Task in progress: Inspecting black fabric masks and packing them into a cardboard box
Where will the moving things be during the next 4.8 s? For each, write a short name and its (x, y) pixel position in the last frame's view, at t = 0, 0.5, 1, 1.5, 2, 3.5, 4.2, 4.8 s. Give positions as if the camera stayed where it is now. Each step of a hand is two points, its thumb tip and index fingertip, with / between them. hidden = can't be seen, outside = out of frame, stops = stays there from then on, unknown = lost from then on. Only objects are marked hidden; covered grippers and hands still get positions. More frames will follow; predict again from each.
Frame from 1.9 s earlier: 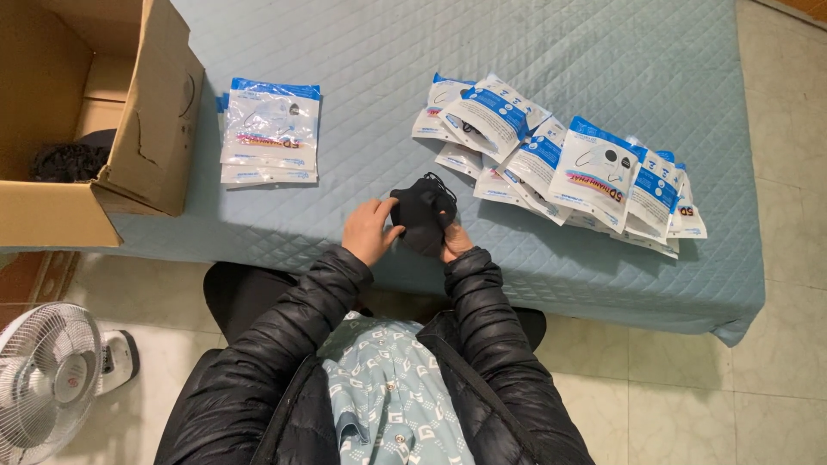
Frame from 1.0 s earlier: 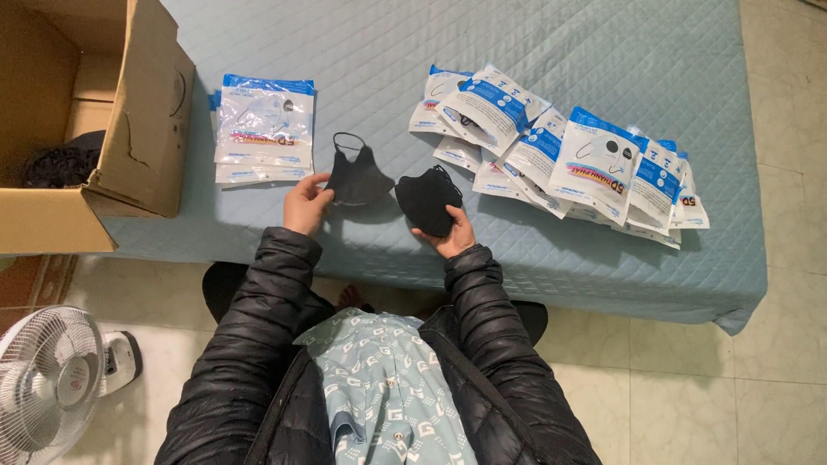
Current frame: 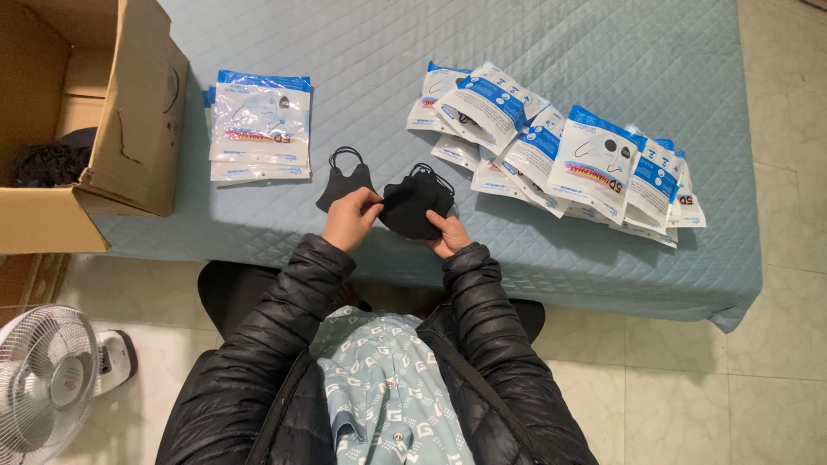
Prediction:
black fabric mask: (408, 205) (353, 194) (344, 189) (344, 189) hidden hidden hidden hidden
black fabric mask: hidden hidden hidden (411, 204) (355, 171) (343, 190) (343, 190) hidden
black fabric mask: hidden hidden hidden hidden hidden hidden (407, 203) (349, 174)
left hand: (379, 204)/(378, 199) (325, 199)/(322, 187) (382, 208)/(382, 189) (388, 212)/(384, 196) (330, 187)/(326, 173) (381, 206)/(384, 180) (391, 218)/(383, 200) (323, 188)/(321, 175)

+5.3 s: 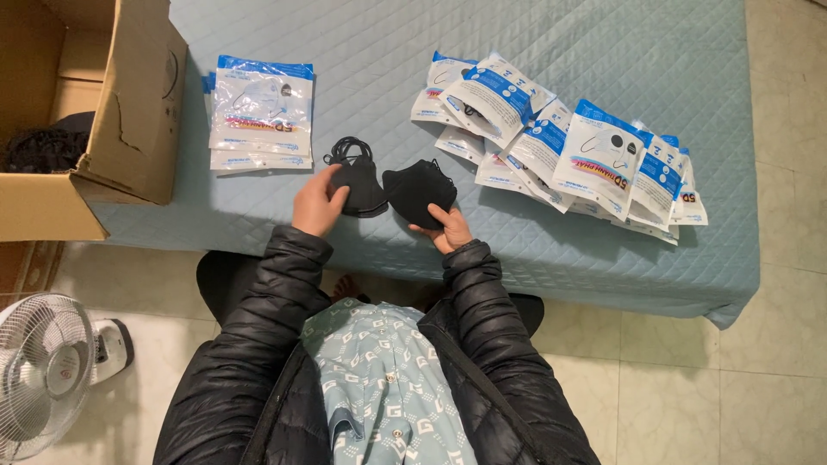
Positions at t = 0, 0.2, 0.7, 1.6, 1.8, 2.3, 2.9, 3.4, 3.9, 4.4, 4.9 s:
black fabric mask: hidden hidden (408, 188) (359, 188) (346, 177) (346, 177) hidden hidden hidden hidden hidden
black fabric mask: hidden hidden hidden hidden hidden (408, 187) (349, 178) (360, 187) hidden hidden hidden
black fabric mask: hidden hidden hidden hidden hidden hidden (410, 181) (406, 185) (374, 155) (351, 185) (341, 180)
left hand: (345, 188)/(337, 166) (381, 195)/(376, 164) (378, 198)/(376, 192) (347, 190)/(336, 170) (378, 196)/(375, 168) (382, 198)/(377, 190) (319, 188)/(315, 177) (351, 180)/(344, 171) (342, 167)/(340, 159) (327, 187)/(317, 171) (385, 199)/(383, 182)

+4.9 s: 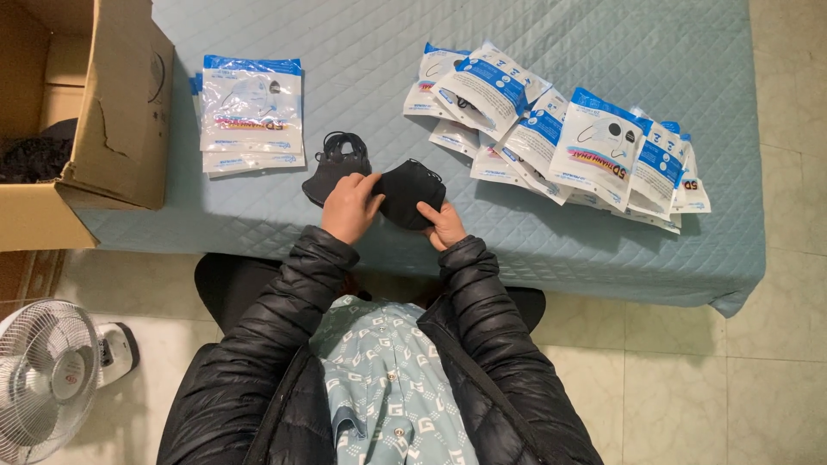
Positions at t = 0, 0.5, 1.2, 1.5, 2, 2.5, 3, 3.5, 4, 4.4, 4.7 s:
black fabric mask: (406, 192) (358, 162) (349, 183) (335, 176) hidden hidden hidden hidden hidden hidden hidden
black fabric mask: hidden hidden hidden hidden (356, 153) (342, 180) (342, 180) hidden hidden hidden hidden
black fabric mask: hidden hidden hidden hidden hidden hidden (402, 189) (357, 148) (347, 181) (335, 176) (335, 176)
left hand: (380, 196)/(377, 178) (327, 165)/(325, 159) (344, 180)/(339, 167) (377, 192)/(369, 177) (323, 164)/(318, 158) (332, 185)/(328, 171) (381, 199)/(374, 192) (322, 166)/(316, 159) (323, 189)/(316, 177) (369, 189)/(368, 172) (379, 198)/(376, 188)
right hand: (417, 200)/(417, 186) (433, 194)/(425, 188) (419, 202)/(417, 195) (415, 202)/(413, 192) (423, 199)/(421, 191) (428, 194)/(419, 193) (418, 197)/(412, 195) (434, 188)/(419, 190) (433, 191)/(418, 189) (424, 193)/(413, 191) (421, 194)/(416, 186)

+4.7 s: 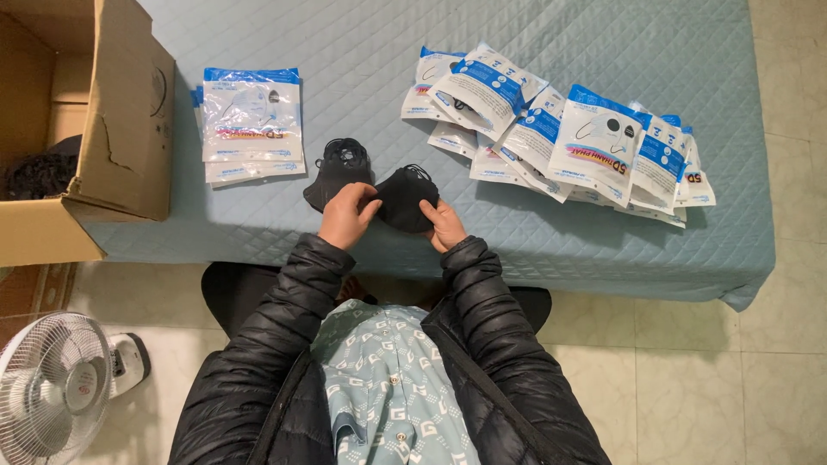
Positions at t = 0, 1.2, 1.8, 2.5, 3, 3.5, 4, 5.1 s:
black fabric mask: (403, 198) (350, 187) (335, 182) hidden hidden hidden hidden hidden
black fabric mask: hidden hidden (402, 192) (348, 165) (348, 188) (335, 181) hidden hidden
black fabric mask: hidden hidden hidden hidden hidden (398, 197) (344, 172) (334, 179)
left hand: (379, 202)/(375, 192) (333, 190)/(328, 176) (380, 204)/(378, 187) (319, 183)/(316, 172) (333, 189)/(325, 175) (368, 199)/(366, 192) (315, 181)/(312, 167) (375, 202)/(375, 194)
right hand: (421, 197)/(416, 189) (427, 197)/(419, 195) (421, 198)/(414, 195) (428, 197)/(424, 192) (421, 201)/(419, 194) (416, 204)/(415, 197) (438, 191)/(426, 189) (419, 198)/(416, 194)

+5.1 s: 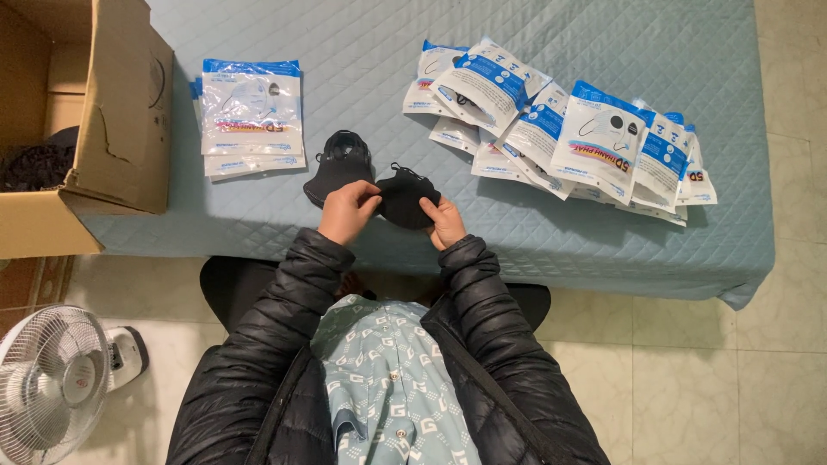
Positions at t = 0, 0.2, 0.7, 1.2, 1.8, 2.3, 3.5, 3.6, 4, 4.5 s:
stack of black fabric masks: (408, 200) (409, 195) (418, 187) (349, 180) (344, 191) (303, 234) (301, 225) (320, 223) (338, 229) (338, 230)
white and blue mask pouch: (252, 107) (252, 107) (252, 107) (252, 107) (252, 107) (252, 107) (341, 138) (344, 155) (360, 166) (369, 182)
black fabric mask: (403, 195) (392, 191) (346, 179) hidden hidden hidden hidden hidden hidden hidden
left hand: (377, 198)/(377, 191) (366, 186)/(366, 181) (313, 179)/(313, 168) (310, 170)/(313, 181) (335, 202)/(323, 188) (311, 237)/(303, 193) (298, 228)/(291, 198) (318, 225)/(312, 196) (346, 224)/(339, 191) (342, 220)/(335, 196)
right hand: (421, 195)/(418, 190) (420, 196)/(418, 192) (426, 194)/(430, 182) (354, 187)/(376, 164) (352, 197)/(371, 188) (298, 220)/(298, 208) (338, 179)/(348, 183) (339, 198)/(348, 200) (368, 204)/(372, 214) (348, 232)/(352, 236)

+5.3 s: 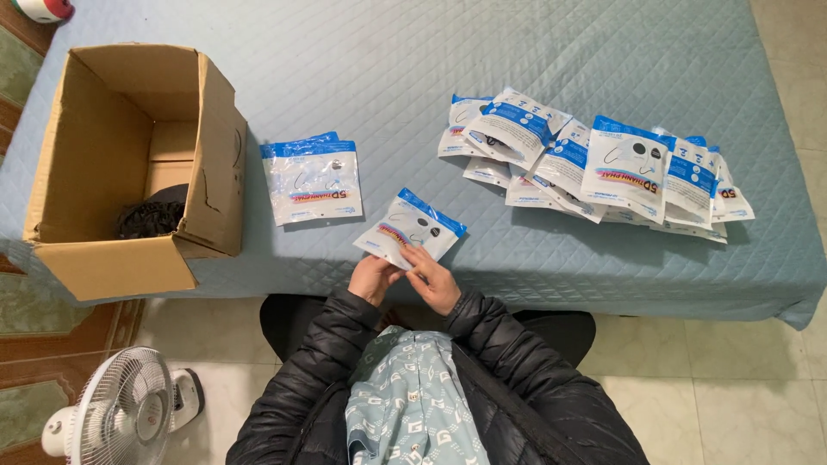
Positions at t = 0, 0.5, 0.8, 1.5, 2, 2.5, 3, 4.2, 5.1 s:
white and blue mask pouch: (411, 232) (415, 235) (452, 202) (546, 144) stops
loose bundle of black masks: (152, 214) (152, 214) (152, 214) (152, 214) (152, 214) (202, 211) (202, 216) (99, 152) (362, 235)
left hand: (402, 250)/(401, 248) (408, 261)/(408, 257) (378, 265)/(384, 253) (235, 263)/(246, 241) (127, 207)/(133, 190) (207, 252)/(217, 218) (179, 229)/(194, 219) (65, 121)/(73, 115) (327, 221)/(313, 196)
right hand: (402, 272)/(407, 275) (421, 256)/(422, 254) (462, 218)/(466, 215) (410, 213)/(413, 200) (363, 212)/(361, 186) (364, 213)/(360, 186) (365, 212)/(361, 186) (359, 209)/(359, 183) (409, 218)/(404, 204)

